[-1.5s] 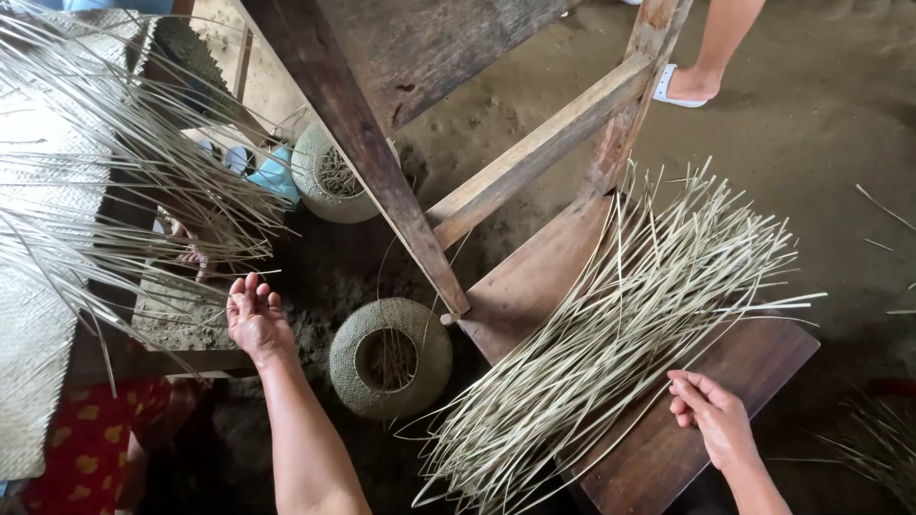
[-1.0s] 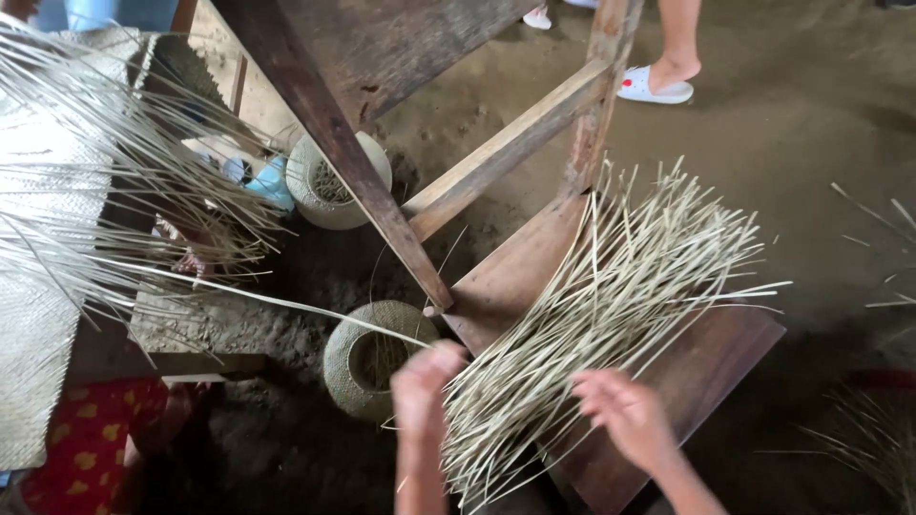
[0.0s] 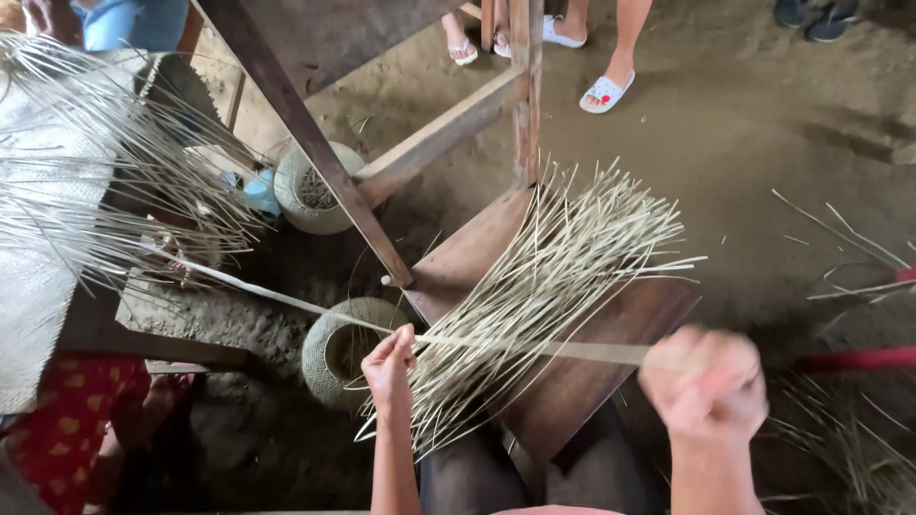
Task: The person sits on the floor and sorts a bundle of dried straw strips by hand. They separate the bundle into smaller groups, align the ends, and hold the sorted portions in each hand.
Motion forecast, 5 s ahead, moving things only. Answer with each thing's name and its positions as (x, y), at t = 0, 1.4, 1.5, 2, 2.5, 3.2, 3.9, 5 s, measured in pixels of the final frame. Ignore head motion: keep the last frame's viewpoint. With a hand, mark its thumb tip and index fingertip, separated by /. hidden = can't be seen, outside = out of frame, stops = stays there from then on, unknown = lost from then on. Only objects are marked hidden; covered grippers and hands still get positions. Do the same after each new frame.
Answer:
single long straw strip: (401, 336) (611, 422) (618, 430) (524, 426) (458, 381) (508, 416) (500, 412) (499, 399)
left hand: (409, 329)/(413, 332) (597, 481)/(603, 463) (604, 481)/(611, 484) (528, 422)/(534, 406) (457, 382)/(457, 394) (522, 420)/(536, 417) (458, 426)/(464, 420) (470, 411)/(468, 408)
right hand: (676, 403)/(698, 395) (601, 324)/(586, 332) (614, 307)/(599, 319) (659, 339)/(644, 361) (667, 366)/(641, 355) (521, 417)/(521, 432) (584, 384)/(571, 387) (550, 382)/(540, 385)

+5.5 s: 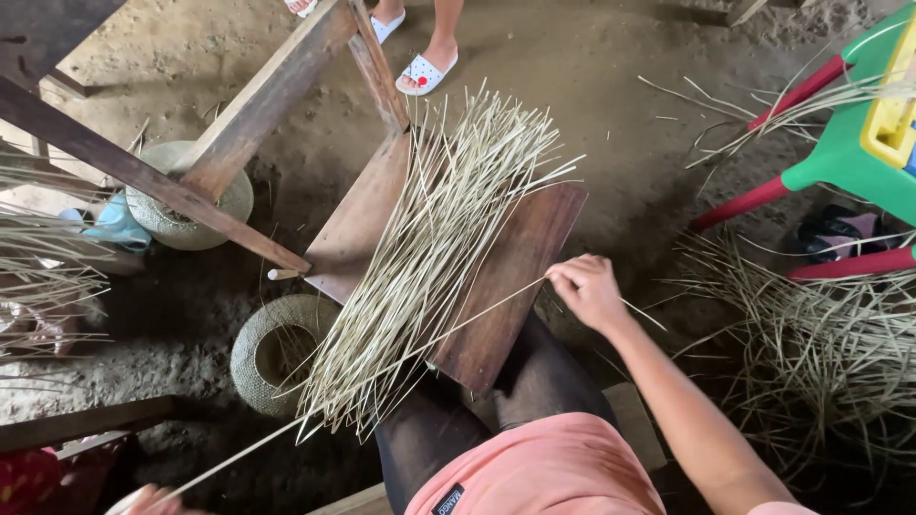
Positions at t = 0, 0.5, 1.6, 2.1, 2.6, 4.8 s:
single long straw strip: (401, 360) (452, 314) (532, 318) (476, 360) (536, 194) (513, 272)
right hand: (552, 273)/(547, 278) (624, 224)/(625, 206) (485, 362)/(465, 349) (536, 285)/(524, 294) (602, 257)/(596, 247) (595, 147)/(597, 145)

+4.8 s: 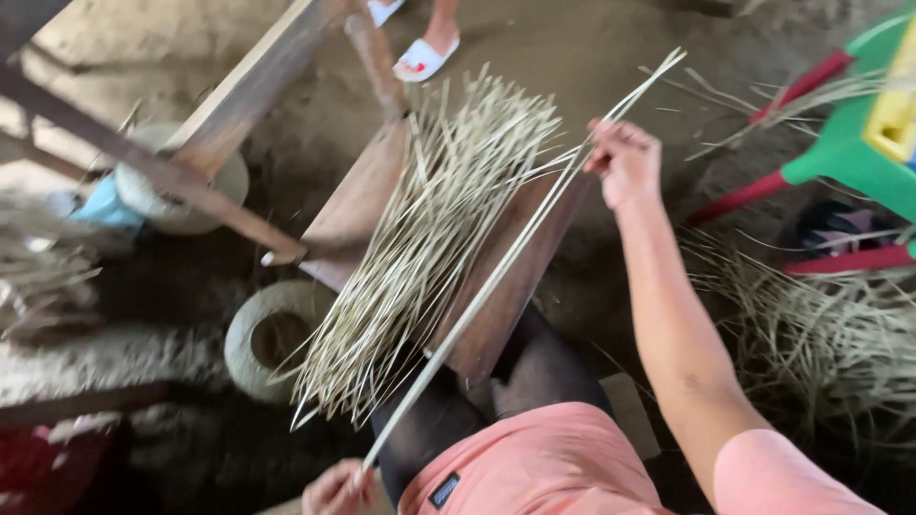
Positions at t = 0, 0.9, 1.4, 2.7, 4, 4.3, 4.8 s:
large bundle of dried straw strips: (425, 240) (425, 240) (442, 258) (454, 258) (430, 262) (427, 258) (420, 241)
left hand: (365, 474)/(372, 473) (380, 324)/(308, 277) (448, 389)/(408, 301) (346, 358)/(346, 358) (383, 346)/(348, 300) (423, 369)/(431, 372) (333, 335)/(326, 335)
right hand: (594, 135)/(596, 132) (460, 321)/(456, 320) (469, 319)/(466, 321) (469, 216)/(496, 214) (419, 331)/(392, 277) (421, 331)/(415, 309) (442, 283)/(434, 270)

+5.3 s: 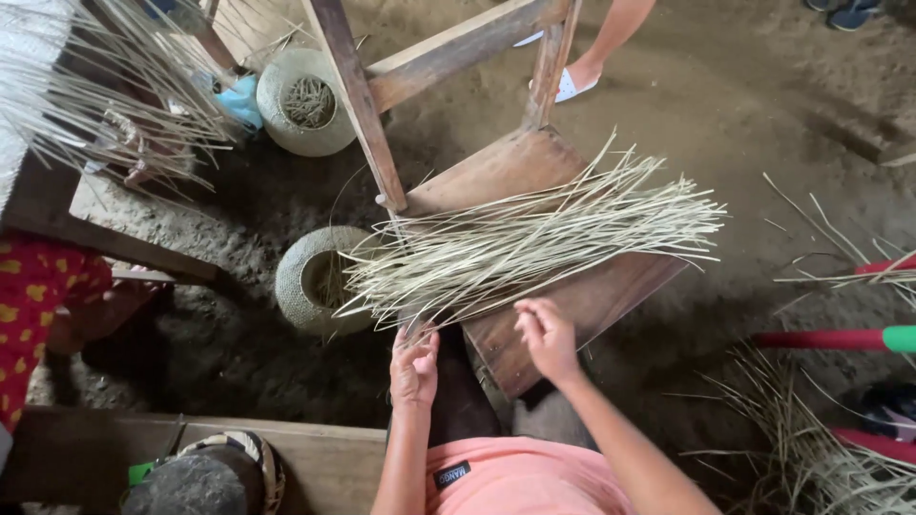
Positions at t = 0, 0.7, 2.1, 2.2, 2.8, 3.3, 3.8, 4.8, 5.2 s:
left hand: (432, 350)/(408, 325) (411, 358)/(404, 357) (402, 352)/(403, 349) (407, 360)/(407, 356) (414, 360)/(414, 353) (409, 333)/(411, 332) (413, 349)/(412, 343) (479, 315)/(462, 308) (468, 282)/(460, 299)
right hand: (525, 314)/(516, 308) (503, 335)/(499, 329) (453, 346)/(448, 344) (455, 345)/(450, 342) (438, 366)/(437, 357) (469, 336)/(462, 328) (450, 328)/(445, 321) (445, 207)/(456, 183) (482, 308)/(479, 240)

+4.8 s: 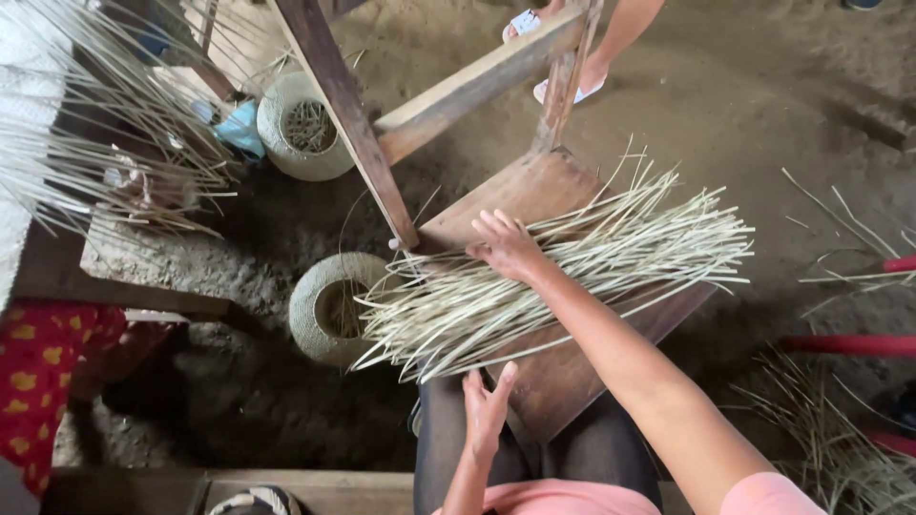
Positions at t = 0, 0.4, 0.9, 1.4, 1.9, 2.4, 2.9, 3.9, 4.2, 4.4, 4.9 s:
large bundle of dried straw strips: (558, 279) (556, 294) (572, 343) (555, 380) (331, 424) (550, 343) (682, 383) (617, 330) (653, 362) (639, 377) (622, 387)
left hand: (511, 366)/(490, 352) (496, 330)/(487, 342) (522, 354)/(484, 344) (520, 387)/(495, 351) (292, 434)/(305, 411) (529, 344)/(477, 346) (629, 382)/(616, 349) (582, 373)/(563, 396) (625, 400)/(596, 422) (621, 420)/(601, 421) (612, 434)/(596, 429)
right hand: (466, 249)/(474, 219) (512, 355)/(503, 281) (536, 354)/(532, 347) (517, 374)/(515, 371) (566, 342)/(555, 322) (624, 357)/(624, 346) (670, 387)/(658, 356) (699, 336)/(697, 306) (765, 364)/(770, 321) (758, 388)/(764, 339) (715, 388)/(706, 389)

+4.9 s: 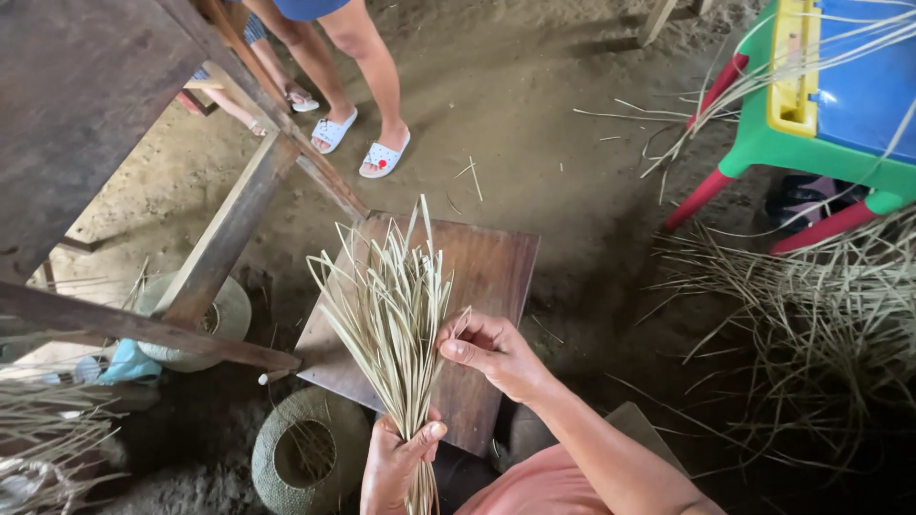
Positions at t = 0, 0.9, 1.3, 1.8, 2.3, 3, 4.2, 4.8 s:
large bundle of dried straw strips: (404, 386) (352, 397) (354, 394) (391, 386) (404, 372) (426, 367) (399, 368) (360, 389)
small bunch of dried straw strips: (447, 351) (413, 399) (445, 410) (479, 392) (473, 396) (471, 387) (456, 380) (448, 428)
left hand: (444, 421)/(442, 424) (398, 431)/(395, 428) (398, 417)/(397, 413) (428, 416)/(426, 415) (438, 381)/(423, 369) (448, 373)/(434, 375) (442, 392)/(420, 362) (392, 411)/(392, 412)
right hand: (445, 346)/(446, 350) (460, 336)/(447, 356) (461, 328)/(454, 349) (449, 334)/(446, 310) (436, 342)/(434, 324) (413, 332)/(408, 312) (432, 324)/(419, 328) (461, 344)/(451, 372)

